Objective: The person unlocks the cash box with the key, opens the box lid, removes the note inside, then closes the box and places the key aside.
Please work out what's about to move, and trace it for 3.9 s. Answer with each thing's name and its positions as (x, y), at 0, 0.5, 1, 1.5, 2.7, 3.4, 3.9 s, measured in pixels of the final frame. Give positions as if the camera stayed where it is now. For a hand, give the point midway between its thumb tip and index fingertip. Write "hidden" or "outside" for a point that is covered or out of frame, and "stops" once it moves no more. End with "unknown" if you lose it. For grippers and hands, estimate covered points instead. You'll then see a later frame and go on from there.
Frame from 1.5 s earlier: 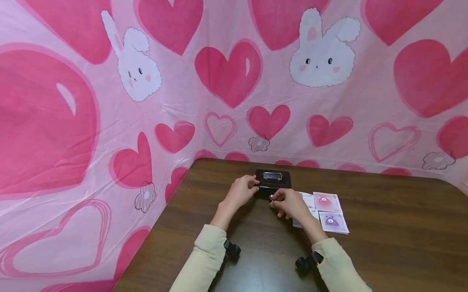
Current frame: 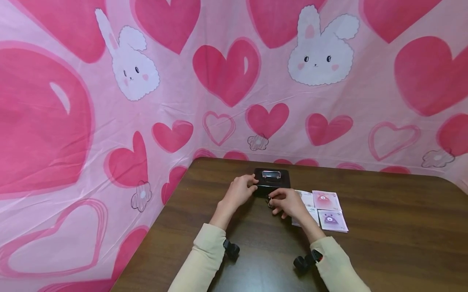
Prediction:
small silver keys on a ring: (270, 202) (269, 202) (270, 203) (270, 203) (269, 204) (265, 209) (265, 213)
right hand: (271, 201) (271, 200) (270, 200) (270, 201) (269, 201) (265, 207) (269, 216)

